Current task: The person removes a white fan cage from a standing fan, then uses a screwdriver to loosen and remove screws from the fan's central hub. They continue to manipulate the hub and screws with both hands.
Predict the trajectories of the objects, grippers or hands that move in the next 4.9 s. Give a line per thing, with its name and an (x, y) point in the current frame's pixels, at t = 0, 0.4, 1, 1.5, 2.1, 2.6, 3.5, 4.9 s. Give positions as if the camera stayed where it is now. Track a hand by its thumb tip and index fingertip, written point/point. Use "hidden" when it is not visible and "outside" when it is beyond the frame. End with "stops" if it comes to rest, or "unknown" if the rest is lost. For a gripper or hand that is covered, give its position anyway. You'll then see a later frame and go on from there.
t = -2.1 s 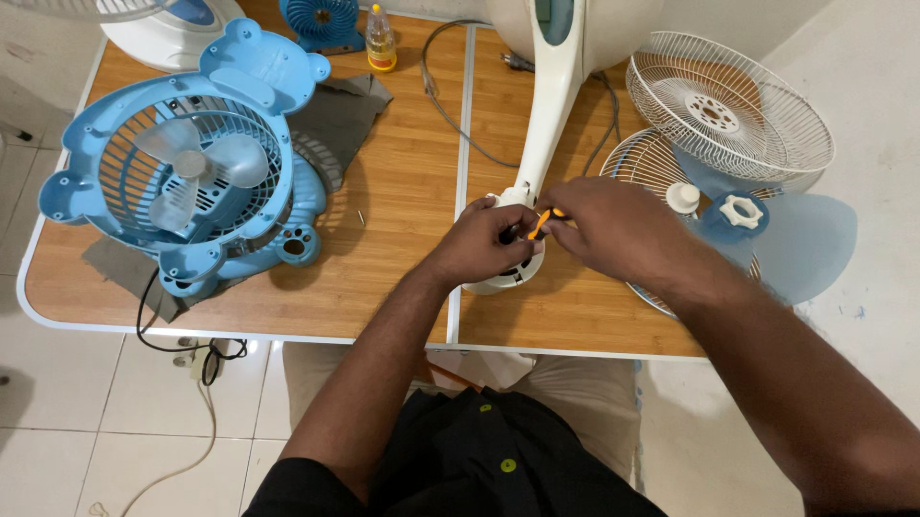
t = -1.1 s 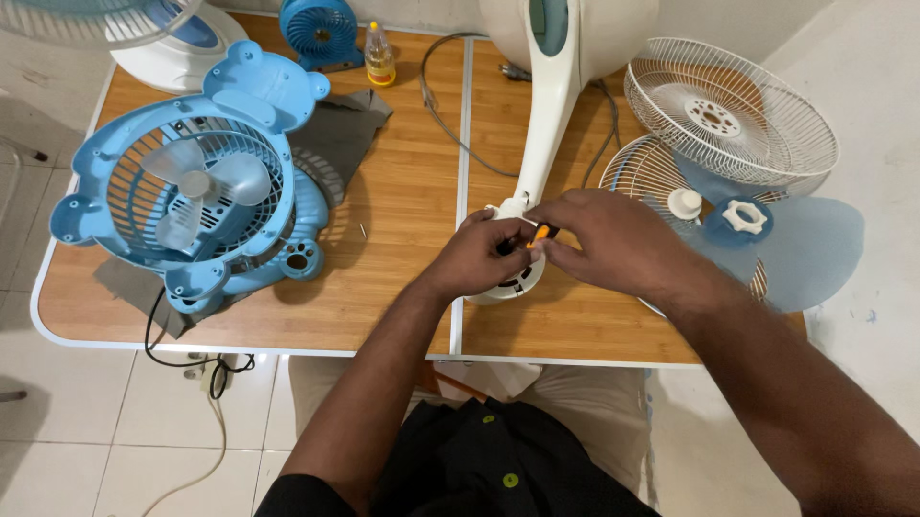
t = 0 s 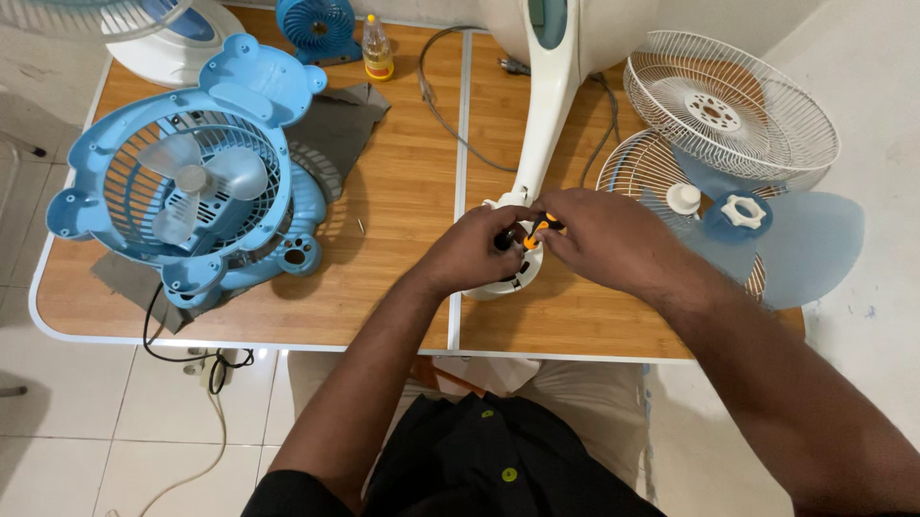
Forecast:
orange and black screwdriver: (539, 231) (558, 228) (588, 225) (589, 227) (590, 227) (581, 224) (547, 185) (518, 224)
left hand: (517, 254)/(540, 220) (518, 249)/(537, 232) (532, 249)/(529, 230) (529, 252)/(527, 225) (540, 236)/(537, 214) (487, 197)/(472, 161) (427, 229)/(408, 198) (465, 247)/(480, 229)
right hand: (538, 238)/(539, 213) (563, 240)/(558, 211) (596, 239)/(590, 208) (599, 239)/(593, 210) (595, 239)/(592, 211) (588, 235)/(585, 207) (556, 196)/(556, 174) (527, 239)/(526, 209)

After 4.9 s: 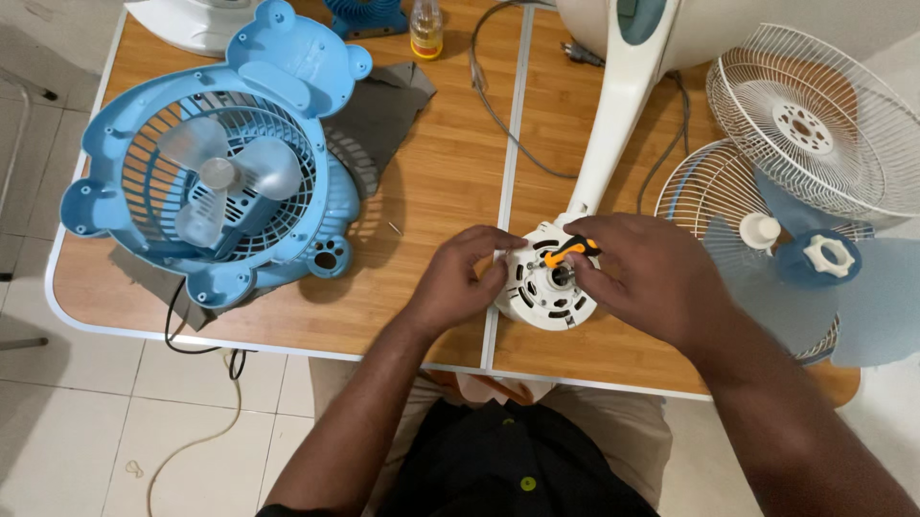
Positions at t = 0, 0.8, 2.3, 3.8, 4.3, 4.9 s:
orange and black screwdriver: (566, 251) (552, 253) (538, 258) (527, 251) (530, 254) (546, 233)
left hand: (502, 263)/(520, 244) (508, 277)/(521, 249) (531, 264)/(543, 239) (519, 258)/(534, 234) (525, 258)/(536, 236) (524, 250)/(539, 236)
right hand: (576, 270)/(578, 234) (555, 266)/(560, 230) (545, 277)/(546, 250) (542, 263)/(519, 232) (541, 261)/(528, 230) (549, 245)/(578, 234)

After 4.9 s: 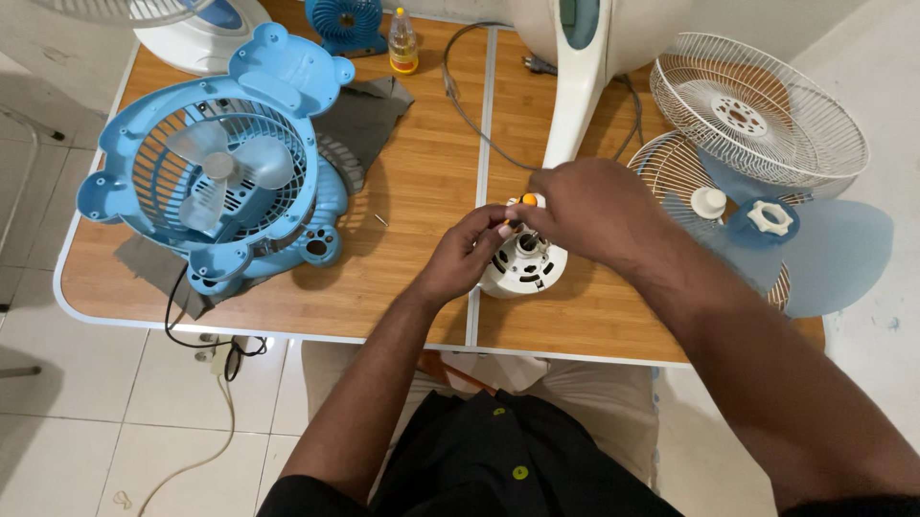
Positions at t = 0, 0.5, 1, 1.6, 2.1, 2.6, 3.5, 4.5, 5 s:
right hand: (526, 216)/(552, 207) (526, 218)/(544, 210) (517, 225)/(523, 207) (523, 232)/(547, 202) (518, 220)/(539, 207) (519, 220)/(515, 197) (529, 218)/(523, 199) (518, 218)/(520, 192) (522, 215)/(524, 207)

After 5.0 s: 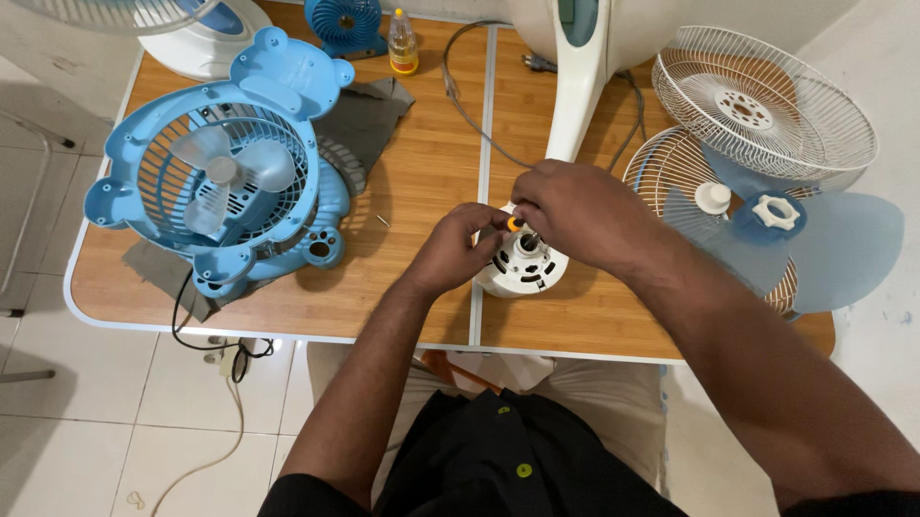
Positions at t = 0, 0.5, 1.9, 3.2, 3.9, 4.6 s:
left hand: (504, 237)/(508, 225) (512, 239)/(502, 231) (505, 239)/(496, 234) (509, 240)/(496, 234) (506, 237)/(493, 236) (507, 241)/(501, 232)
right hand: (520, 213)/(522, 205) (513, 212)/(498, 190) (521, 212)/(500, 196) (528, 225)/(505, 205) (521, 222)/(526, 207) (515, 233)/(509, 191)

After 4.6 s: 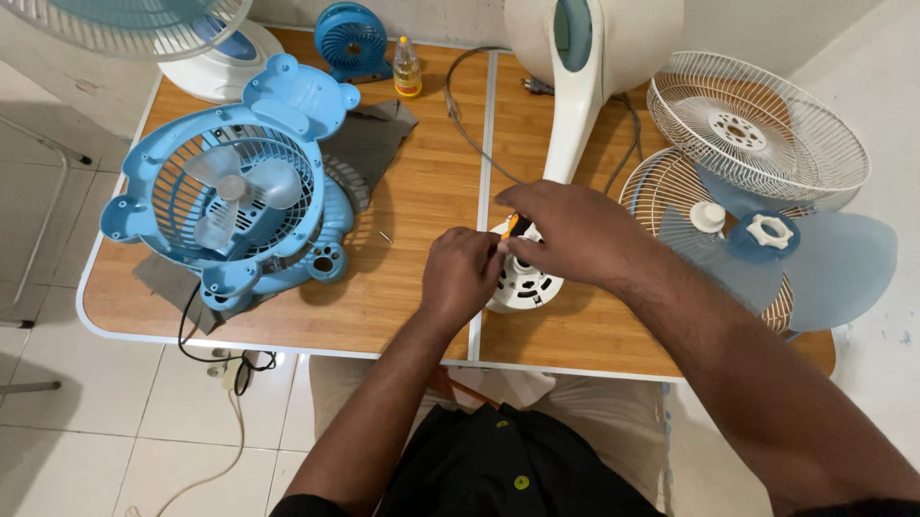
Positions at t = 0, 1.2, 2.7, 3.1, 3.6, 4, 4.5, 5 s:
left hand: (505, 253)/(499, 244) (506, 252)/(504, 236) (504, 246)/(513, 231) (501, 247)/(510, 227) (504, 250)/(509, 234) stops
right hand: (511, 245)/(506, 205) (510, 250)/(506, 214) (506, 244)/(497, 199) (512, 232)/(509, 181) (510, 237)/(504, 193) (506, 241)/(509, 204) (511, 236)/(508, 209) (509, 232)/(508, 194)

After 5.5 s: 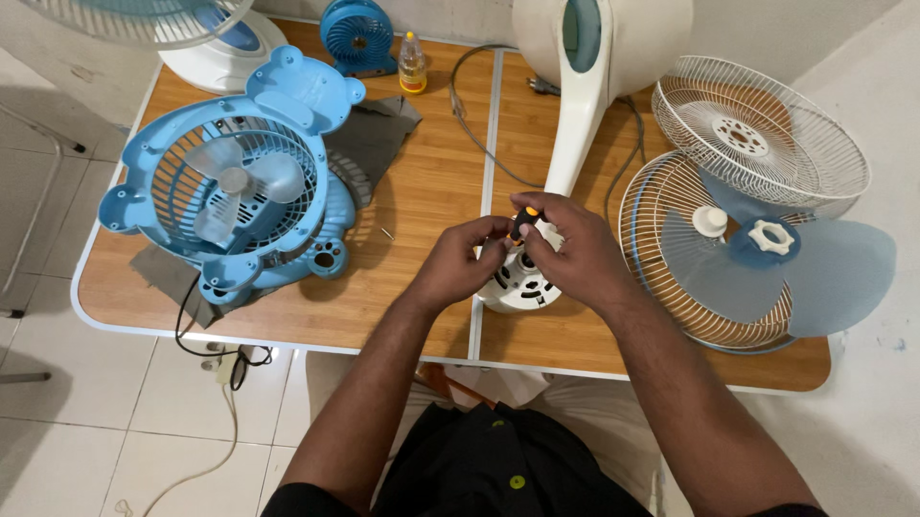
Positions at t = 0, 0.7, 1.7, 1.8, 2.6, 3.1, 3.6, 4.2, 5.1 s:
orange and black screwdriver: (522, 224) (518, 228) (522, 222) (522, 223) (537, 217) (573, 219) (555, 222) (529, 224) (522, 222)
left hand: (507, 244)/(516, 226) (507, 247)/(516, 233) (511, 248)/(518, 225) (509, 244)/(517, 228) (507, 262)/(496, 255) (504, 254)/(492, 250) (489, 252)/(488, 233) (495, 268)/(487, 229) (520, 244)/(523, 220)
right hand: (524, 231)/(517, 201) (517, 235)/(517, 202) (521, 228)/(517, 190) (524, 229)/(513, 185) (543, 224)/(539, 189) (582, 223)/(587, 191) (563, 230)/(564, 196) (539, 229)/(536, 197) (526, 231)/(515, 200)

